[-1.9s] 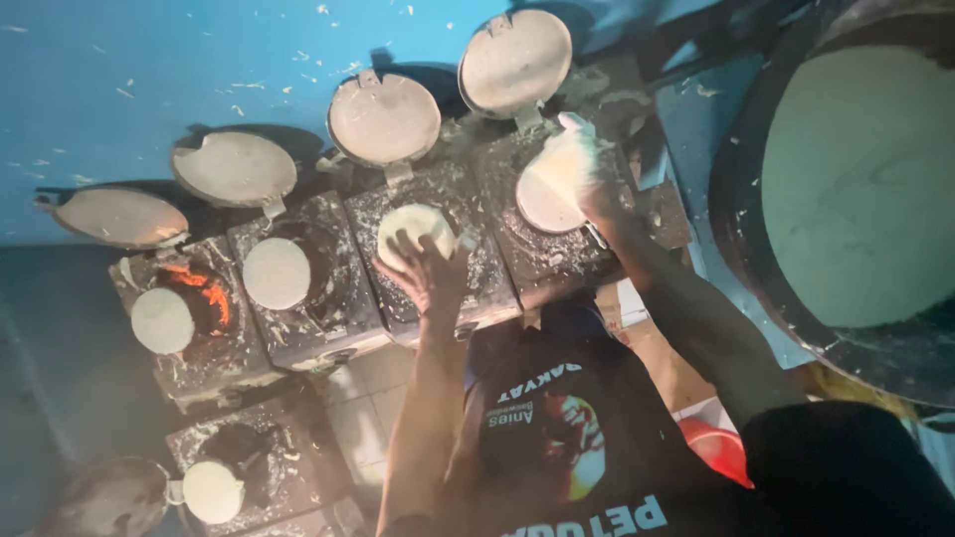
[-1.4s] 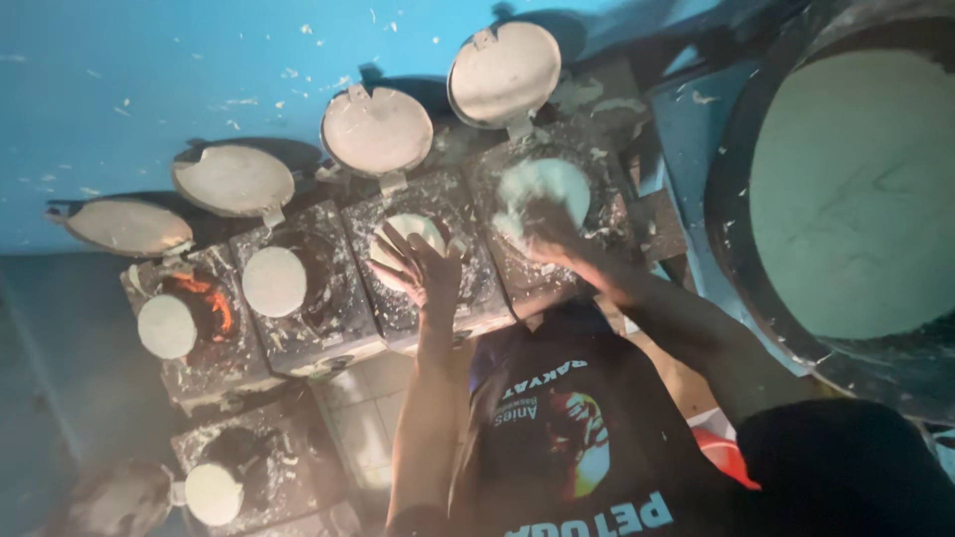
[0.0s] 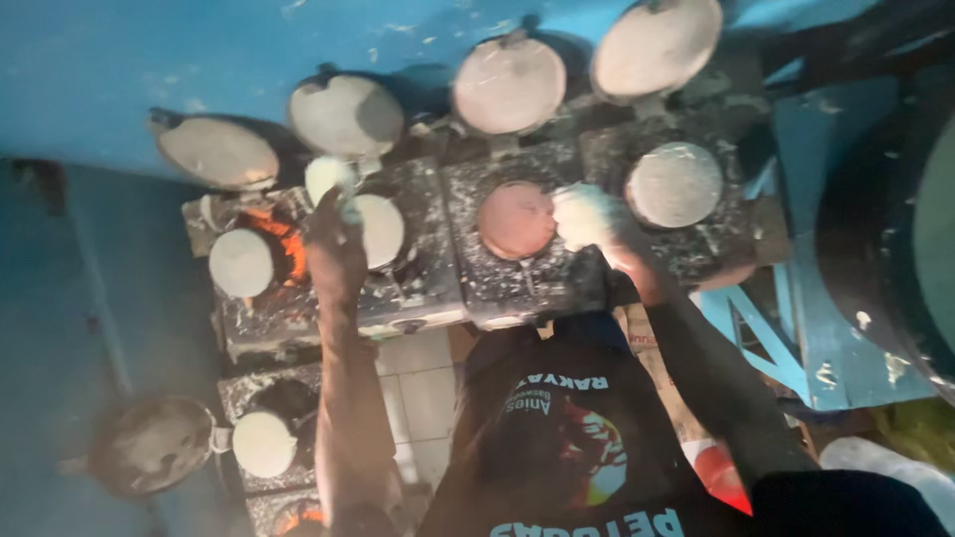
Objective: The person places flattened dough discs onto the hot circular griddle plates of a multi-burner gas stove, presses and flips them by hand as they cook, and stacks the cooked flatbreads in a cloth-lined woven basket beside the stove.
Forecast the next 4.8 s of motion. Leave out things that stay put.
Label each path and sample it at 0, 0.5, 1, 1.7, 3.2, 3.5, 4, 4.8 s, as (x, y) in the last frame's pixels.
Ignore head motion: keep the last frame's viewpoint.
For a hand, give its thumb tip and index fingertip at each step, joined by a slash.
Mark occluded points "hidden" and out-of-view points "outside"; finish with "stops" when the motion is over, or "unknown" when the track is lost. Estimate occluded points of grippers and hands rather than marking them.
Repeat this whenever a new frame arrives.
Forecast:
lump of sticky white dough: (582, 215) (532, 209) (524, 215) (531, 195) (376, 225) (392, 201) (380, 246) (421, 176)
stack of thin round flatbreads: (330, 182) (369, 226) (369, 228) (369, 228) (260, 439) (267, 440) stops
left hand: (353, 222)/(346, 199) (378, 261)/(378, 237) (416, 257)/(389, 234) (403, 265)/(378, 241) (291, 462)/(278, 448) (296, 470)/(284, 453) (309, 466)/(269, 448) (300, 291)/(249, 257)
right hand: (575, 215)/(553, 209) (502, 229)/(526, 204) (489, 230)/(512, 202) (518, 213)/(531, 186) (355, 263)/(368, 224) (373, 238)/(396, 202) (360, 274)/(378, 235) (394, 171)/(428, 166)

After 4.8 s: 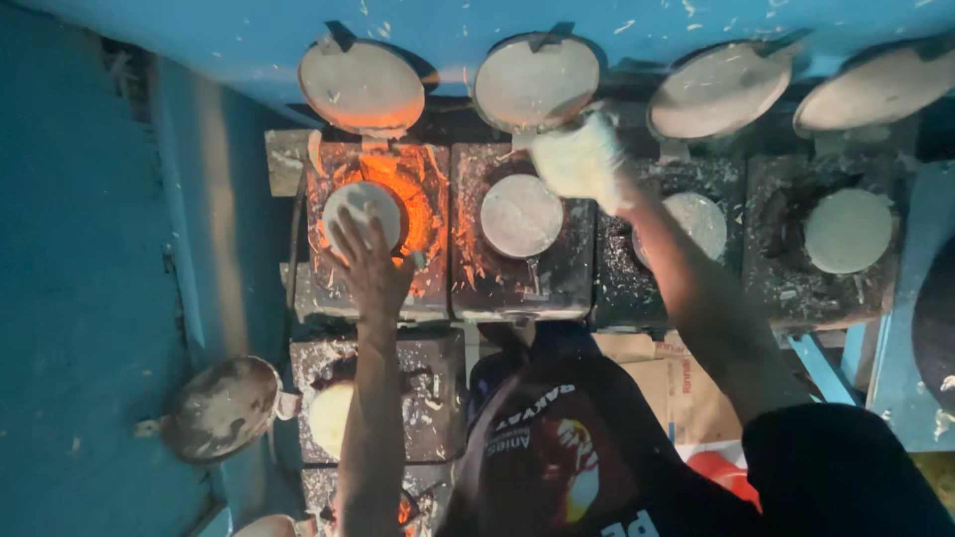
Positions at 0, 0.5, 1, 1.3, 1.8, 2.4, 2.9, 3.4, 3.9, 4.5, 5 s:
lump of sticky white dough: (576, 160) (590, 207) (544, 282) (581, 252) (545, 215) (350, 203) (361, 211) (354, 219) (378, 129) (402, 190) (327, 399)
stack of thin round flatbreads: (337, 418) (337, 418) (337, 418) (337, 418) (337, 418) (337, 418) (337, 418) (337, 418) (337, 418) (337, 418) outside
thin round flatbread: (361, 218) (361, 218) (361, 218) (354, 209) (282, 221) hidden hidden hidden hidden hidden hidden
left hand: (413, 258)/(369, 211) (377, 251)/(352, 207) (400, 245)/(362, 225) (386, 227)/(358, 220) (281, 250)/(267, 235) (382, 435)/(370, 419) (408, 422)/(376, 411) (397, 431)/(374, 419) (400, 439)/(370, 419) (389, 431)/(367, 420) outside
right hand: (560, 149)/(575, 148) (612, 147)/(551, 194) (547, 285)/(503, 286) (587, 215)/(538, 229) (555, 181)/(501, 200) (346, 226)/(330, 211) (360, 244)/(349, 232) (343, 223)/(336, 212) (372, 160)/(372, 151) (389, 182)/(384, 190) (345, 418)/(344, 403)

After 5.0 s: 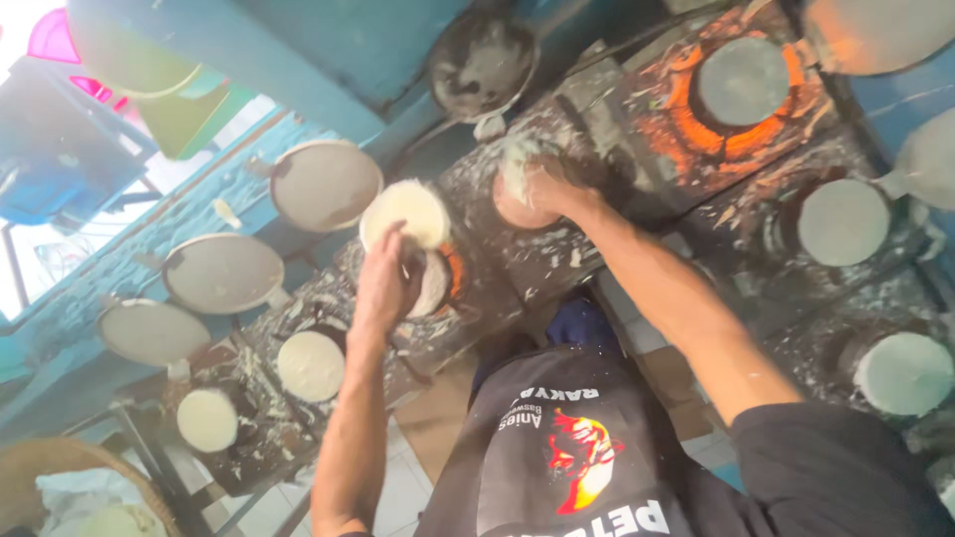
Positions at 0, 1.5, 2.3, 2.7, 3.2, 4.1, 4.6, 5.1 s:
lump of sticky white dough: (522, 167) (516, 175) (601, 200) (430, 273) (449, 253) (437, 247) (473, 197) (467, 264)
stack of thin round flatbreads: (404, 219) (410, 274) (407, 255) (283, 322) (332, 349) (321, 356) (321, 356) (316, 342)
left hand: (416, 267)/(410, 236) (427, 327)/(418, 296) (395, 280)/(386, 265) (305, 362)/(293, 346) (345, 394)/(339, 374) (333, 404)/(333, 374) (332, 404)/(331, 376) (290, 370)/(283, 343)
right hand: (514, 194)/(523, 185) (497, 181)/(504, 160) (619, 158)/(587, 164) (427, 278)/(416, 267) (441, 267)/(446, 237) (417, 253)/(417, 225) (457, 198)/(459, 182) (477, 234)/(457, 230)

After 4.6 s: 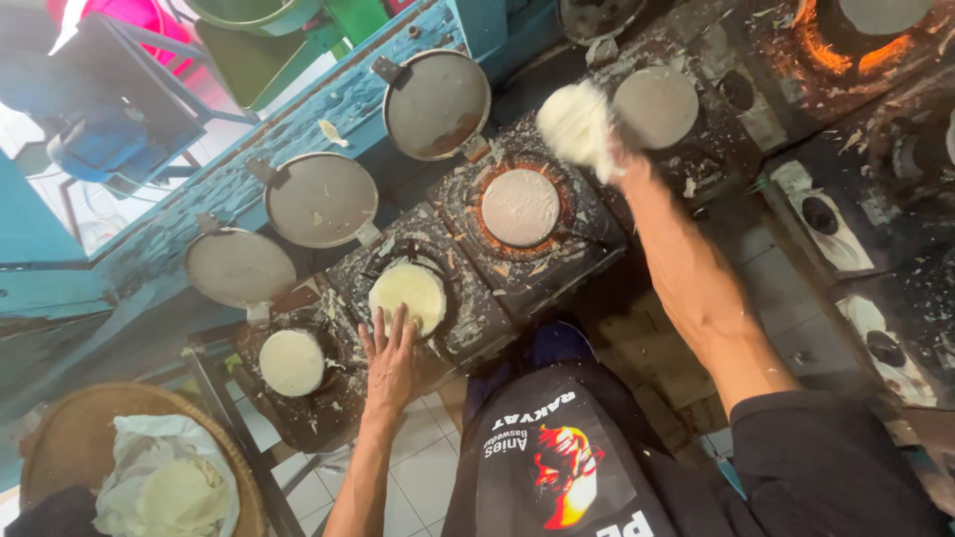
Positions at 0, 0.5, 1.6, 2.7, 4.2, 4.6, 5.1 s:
lump of sticky white dough: (577, 125) (578, 190) (492, 376) (425, 293) (405, 296) (453, 263) (468, 273)
stack of thin round flatbreads: (407, 300) (407, 280) (291, 361) stops
left hand: (414, 354)/(414, 323) (385, 305)/(378, 276) (410, 303)/(383, 272) (277, 366)/(249, 343) (341, 378)/(320, 361) (348, 344)/(310, 349) (349, 374)/(313, 358)
right hand: (564, 124)/(560, 112) (595, 153)/(568, 155) (504, 344)/(476, 352) (421, 300)/(413, 288) (396, 308)/(397, 272) (433, 248)/(440, 223) (484, 242)/(451, 246)

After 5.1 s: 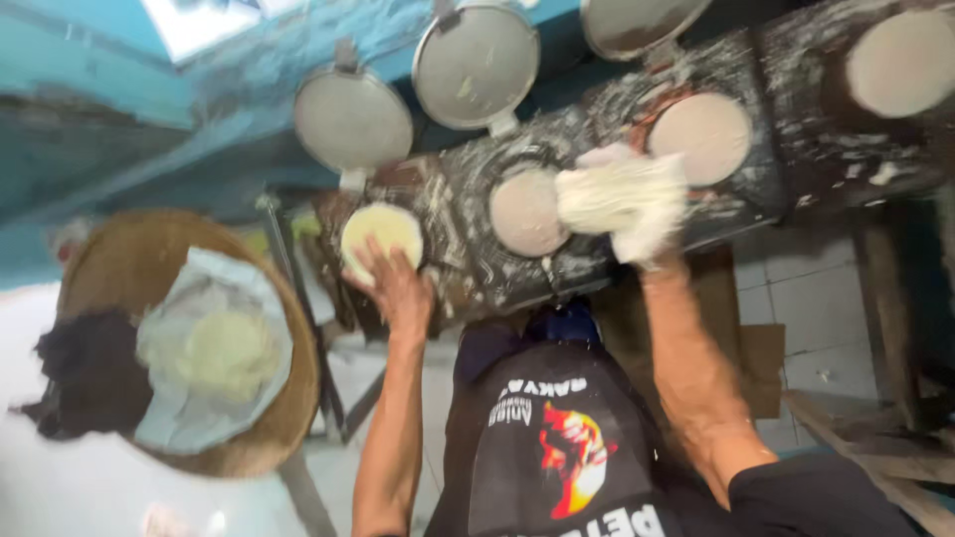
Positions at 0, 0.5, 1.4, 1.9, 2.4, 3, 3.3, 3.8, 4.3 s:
lump of sticky white dough: (624, 198) (649, 253) (512, 316) (512, 324) (476, 342) (402, 215) (424, 209) (413, 229) (476, 177)
stack of thin round flatbreads: (380, 243) (345, 246) (256, 318) (259, 358) (251, 355) stops
left hand: (426, 273)/(395, 246) (344, 258)/(347, 242) (246, 331)/(219, 309) (245, 374)/(225, 349) (272, 381)/(263, 343) (392, 277)/(367, 237) (389, 272)/(374, 243) stops
right hand: (661, 168)/(612, 162) (677, 217)/(623, 207) (530, 273)/(490, 279) (527, 283)/(492, 287) (469, 315)/(454, 294) (384, 247)/(383, 225) (397, 249)/(413, 236) (391, 240)/(404, 222) (451, 182)/(475, 179)

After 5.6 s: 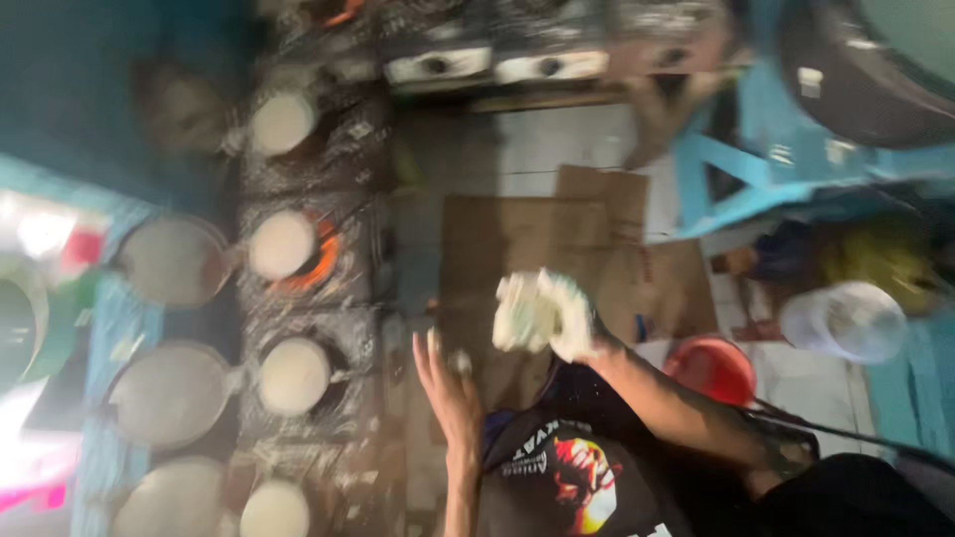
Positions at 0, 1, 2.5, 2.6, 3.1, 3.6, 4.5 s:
lump of sticky white dough: (537, 312) outside outside outside outside outside outside
left hand: (463, 362)/(436, 331) (884, 5)/outside (868, 34)/(900, 2) (869, 34)/(902, 1) (862, 32)/outside outside outside
right hand: (543, 279)/(510, 286) outside outside outside outside outside outside

